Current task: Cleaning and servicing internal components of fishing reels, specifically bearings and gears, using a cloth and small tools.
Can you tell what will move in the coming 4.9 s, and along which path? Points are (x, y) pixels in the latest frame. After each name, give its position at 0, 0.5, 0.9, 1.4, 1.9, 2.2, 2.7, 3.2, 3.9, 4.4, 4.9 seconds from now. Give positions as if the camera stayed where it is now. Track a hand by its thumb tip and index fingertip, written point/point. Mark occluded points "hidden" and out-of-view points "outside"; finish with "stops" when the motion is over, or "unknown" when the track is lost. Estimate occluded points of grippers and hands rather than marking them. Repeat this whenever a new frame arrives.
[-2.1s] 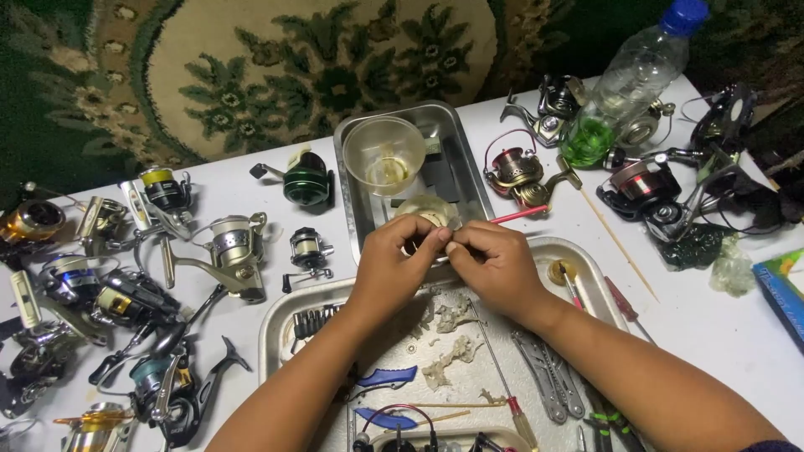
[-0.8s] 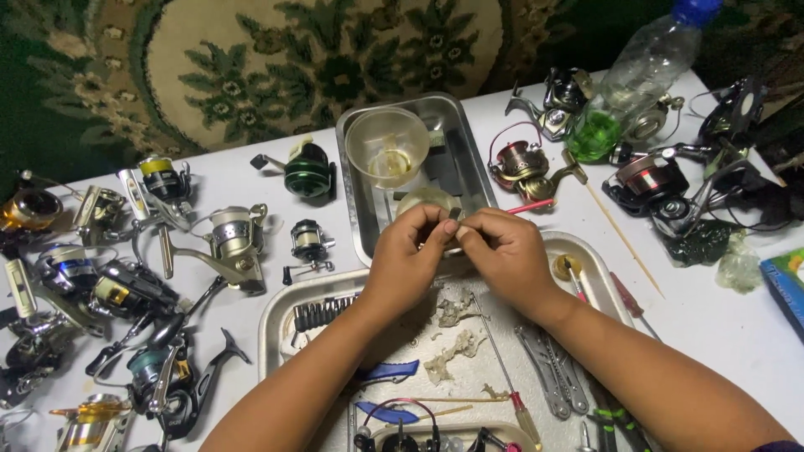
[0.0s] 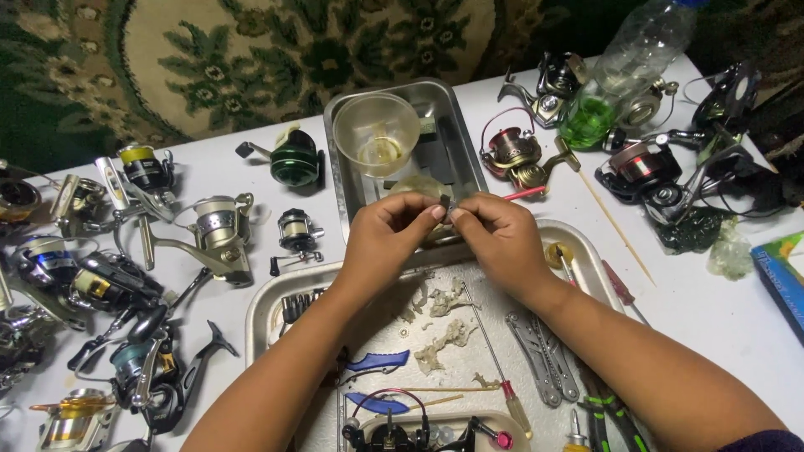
right hand: (454, 208)/(451, 229) (456, 211)/(451, 225) (451, 215)/(451, 229) (449, 218)/(444, 232) (448, 220)/(446, 236) (447, 226)/(443, 239) (449, 218)/(444, 234) (449, 220)/(445, 237) (445, 226)/(443, 237) stops

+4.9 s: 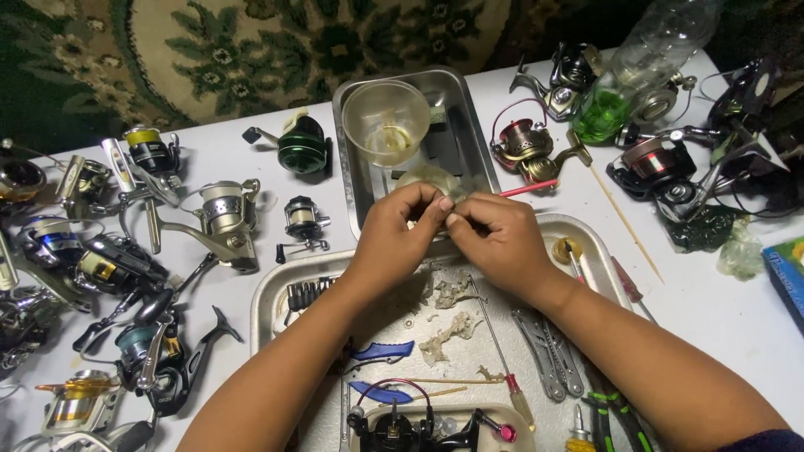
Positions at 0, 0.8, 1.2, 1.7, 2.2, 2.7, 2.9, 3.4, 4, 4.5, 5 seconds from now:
left hand: (447, 195)/(448, 210) (447, 197)/(448, 207) (448, 195)/(449, 209) (442, 192)/(443, 203) (449, 198)/(448, 198) (450, 200)/(448, 199) (453, 203)/(449, 202) (449, 205)/(445, 205) (446, 202)/(446, 192) stops
right hand: (450, 213)/(453, 231) (458, 209)/(457, 228) (452, 213)/(457, 232) (454, 208)/(451, 213) (457, 201)/(453, 202) (455, 206)/(454, 204) (456, 207)/(455, 210) (453, 199)/(452, 197) (453, 205)/(451, 204) (461, 196)/(458, 189) (453, 206)/(449, 197)

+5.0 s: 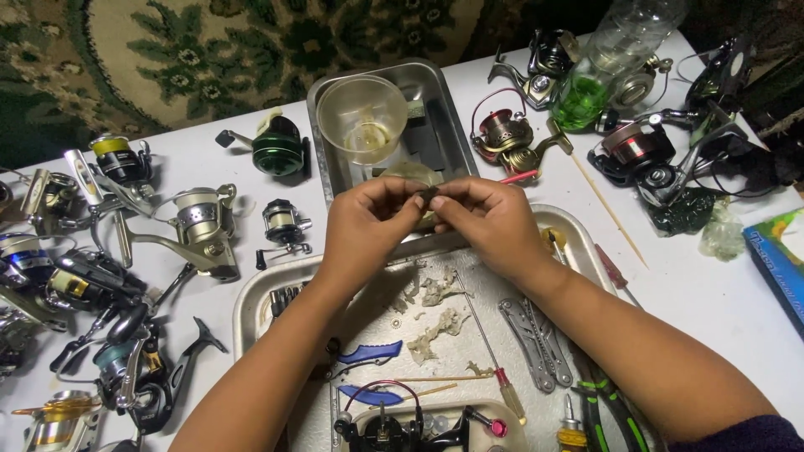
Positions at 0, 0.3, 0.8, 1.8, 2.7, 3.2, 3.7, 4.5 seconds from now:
right hand: (434, 200)/(430, 191) (432, 201)/(429, 196) (429, 201)/(427, 194) (428, 204)/(426, 197) (438, 197)/(432, 198) (436, 202)/(429, 205) (432, 202)/(430, 204) (440, 202)/(436, 211)

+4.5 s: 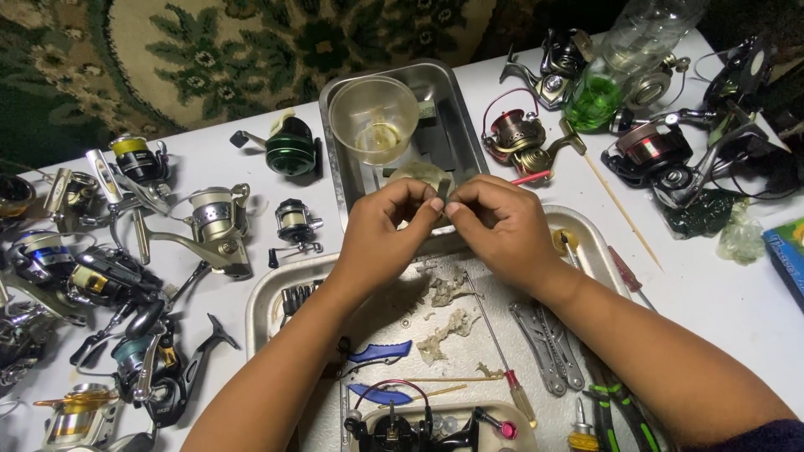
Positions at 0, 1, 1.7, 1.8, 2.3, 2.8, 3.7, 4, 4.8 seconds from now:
right hand: (450, 203)/(447, 212) (451, 201)/(449, 209) (452, 203)/(449, 212) (456, 199)/(454, 209) (450, 201)/(447, 205) (455, 205)/(452, 208) (450, 205)/(448, 207) (448, 203)/(443, 204) (449, 189)/(446, 185)

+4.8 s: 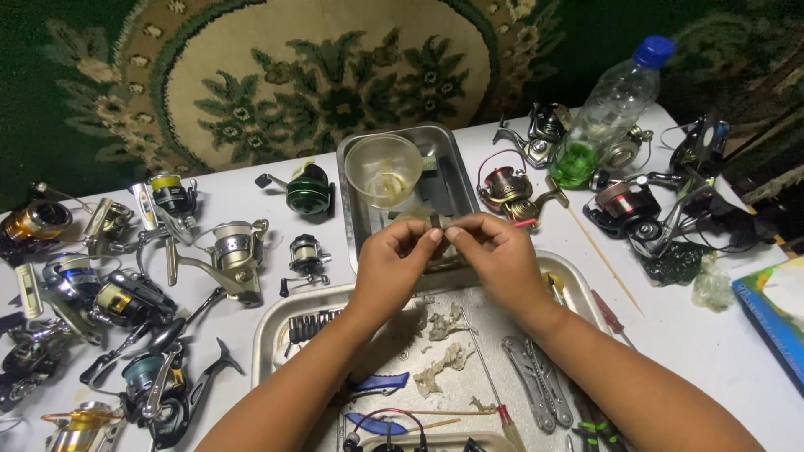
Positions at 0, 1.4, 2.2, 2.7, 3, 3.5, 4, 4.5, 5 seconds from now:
left hand: (440, 230)/(443, 234) (432, 234)/(430, 230) (434, 235)/(435, 247) (436, 238)/(436, 250) (435, 238)/(435, 257) (437, 243)/(434, 250) (441, 250)/(443, 240) (435, 239)/(441, 237) (434, 238)/(442, 237)
right hand: (447, 231)/(444, 227) (442, 238)/(440, 223) (448, 239)/(441, 248) (445, 244)/(443, 256) (445, 249)/(440, 259) (444, 240)/(439, 232) (453, 227)/(452, 224) stops

